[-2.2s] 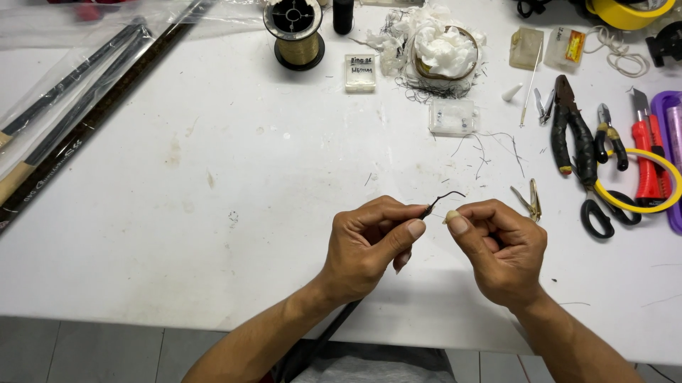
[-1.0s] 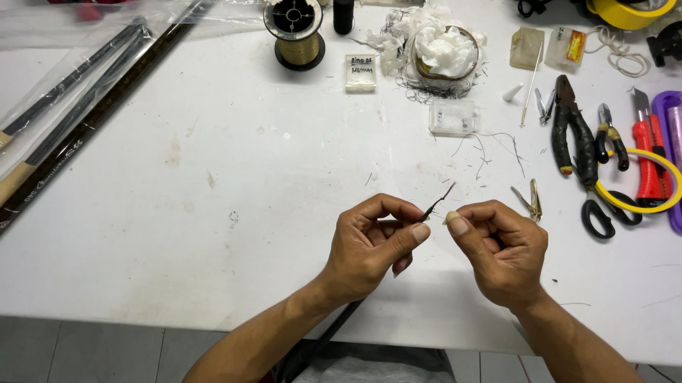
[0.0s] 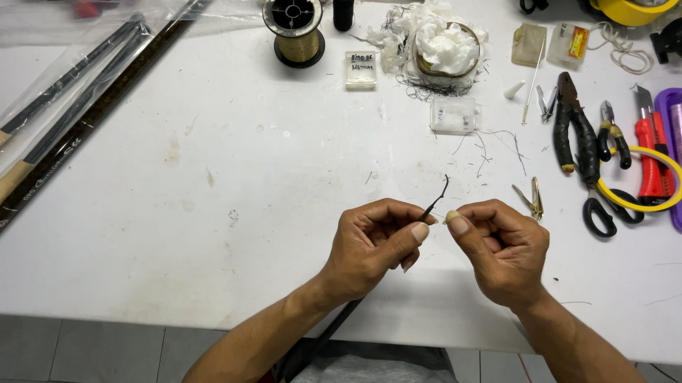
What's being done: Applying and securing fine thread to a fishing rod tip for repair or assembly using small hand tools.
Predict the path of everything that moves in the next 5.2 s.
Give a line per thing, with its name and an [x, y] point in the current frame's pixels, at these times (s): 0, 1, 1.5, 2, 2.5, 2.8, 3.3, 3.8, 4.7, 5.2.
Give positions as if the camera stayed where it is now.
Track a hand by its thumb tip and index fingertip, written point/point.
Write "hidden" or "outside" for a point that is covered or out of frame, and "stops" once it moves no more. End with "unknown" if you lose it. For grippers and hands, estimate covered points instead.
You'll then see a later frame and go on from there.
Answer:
length of fine thread: [438, 216] [439, 217] [438, 214] [436, 212] [433, 208] [434, 206] [419, 211] [423, 213] [479, 268] [468, 257]
metal nail clipper: [533, 201] [533, 201] [533, 201] [533, 201] [533, 201] [533, 201] [533, 201] [533, 201] [525, 193] [453, 202]
left hand: [421, 227]/[430, 218] [418, 221]/[434, 217] [418, 221]/[427, 217] [425, 223]/[428, 218] [424, 217]/[425, 212] [423, 213]/[423, 210] [421, 209]/[413, 228] [422, 208]/[425, 216] [419, 209]/[414, 215] [421, 209]/[419, 214]
right hand: [453, 221]/[452, 222] [452, 221]/[450, 221] [452, 218]/[451, 219] [447, 216]/[447, 217] [439, 214]/[439, 219] [441, 207]/[439, 201] [407, 208]/[402, 190] [416, 201]/[410, 196] [524, 195]/[537, 204] [461, 217]/[481, 175]

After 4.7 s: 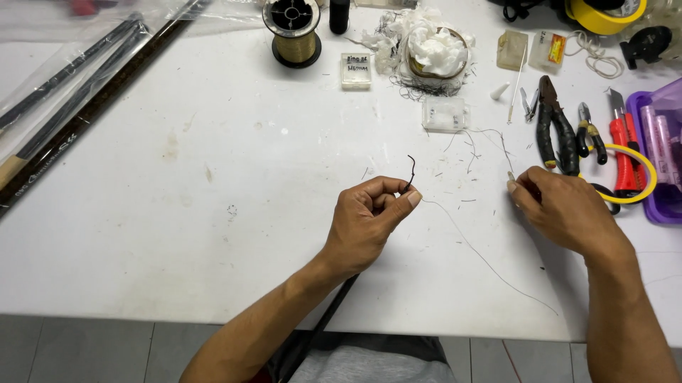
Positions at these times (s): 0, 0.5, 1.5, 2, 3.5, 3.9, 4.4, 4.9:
length of fine thread: [474, 250] [464, 240] [437, 224] [436, 222] [429, 203] [480, 234] [481, 233] [427, 201]
metal nail clipper: [514, 185] [451, 186] [441, 187] [440, 189] [435, 194] [509, 163] [521, 183] [534, 204]
right hand: [512, 187]/[525, 196] [457, 201]/[475, 163] [436, 210]/[464, 184] [444, 209]/[473, 190] [435, 216]/[459, 194] [502, 184]/[520, 155] [479, 194]/[472, 171] [440, 207]/[433, 210]

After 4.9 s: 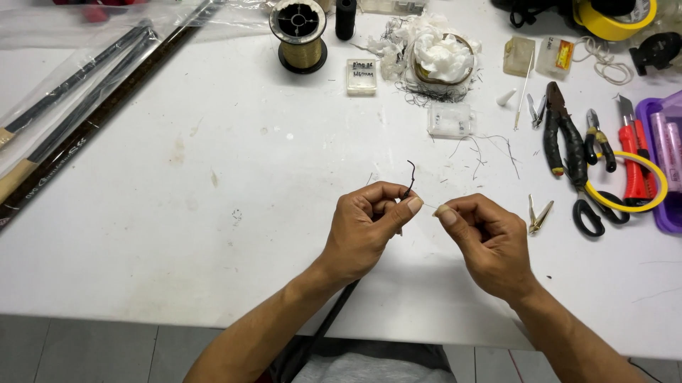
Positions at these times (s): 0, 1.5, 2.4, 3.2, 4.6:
black fishing rod tip section: [351, 287] [357, 290] [361, 292] [365, 298] [357, 301]
length of fine thread: [429, 207] [439, 209] [442, 213] [450, 216] [446, 219]
left hand: [417, 203]/[417, 200] [423, 216]/[423, 209] [424, 217]/[432, 212] [431, 226]/[439, 222] [430, 227]/[434, 226]
right hand: [443, 214]/[436, 217] [458, 218]/[456, 220] [457, 221]/[453, 221] [469, 208]/[451, 214] [465, 225]/[458, 225]

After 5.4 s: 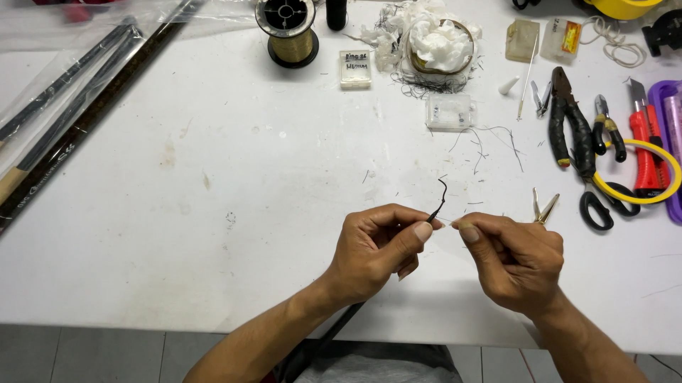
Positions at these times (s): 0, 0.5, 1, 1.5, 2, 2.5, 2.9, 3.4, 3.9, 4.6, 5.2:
black fishing rod tip section: [353, 309] [354, 309] [337, 333] [396, 259] [341, 324] [352, 313] [353, 311] [350, 316] [333, 335] [333, 336] [348, 318]
left hand: [427, 231]/[435, 228] [425, 229]/[433, 229] [431, 232]/[430, 204] [427, 229]/[434, 211] [427, 234]/[433, 214] [426, 231]/[427, 228] [424, 230]/[429, 228] [431, 238]/[431, 220] [428, 234]/[430, 212] [423, 233]/[431, 216] [426, 232]/[426, 219]
right hand: [467, 226]/[460, 224] [467, 227]/[459, 224] [467, 228]/[461, 224] [470, 232]/[462, 229] [462, 233]/[453, 232] [467, 236]/[462, 234] [470, 232]/[468, 232] [468, 234]/[469, 228] [471, 233]/[473, 228] [476, 230]/[475, 229] [457, 241]/[455, 236]

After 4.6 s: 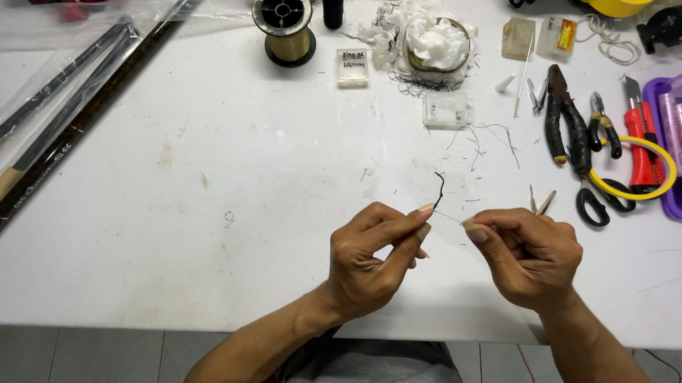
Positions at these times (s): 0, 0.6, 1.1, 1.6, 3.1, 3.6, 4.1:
black fishing rod tip section: [331, 332] [346, 315] [348, 308] [351, 305] [347, 305] stops
left hand: [421, 230]/[428, 212] [424, 228]/[423, 215] [418, 223]/[422, 217] [413, 219]/[425, 218] [421, 227]/[413, 223] [415, 223]/[421, 213] [416, 220]/[410, 210]
right hand: [473, 226]/[472, 225] [454, 238]/[452, 232] [464, 229]/[471, 223] [467, 224]/[476, 217] [466, 222]/[475, 216] [465, 226]/[475, 221] [476, 231]/[481, 226]

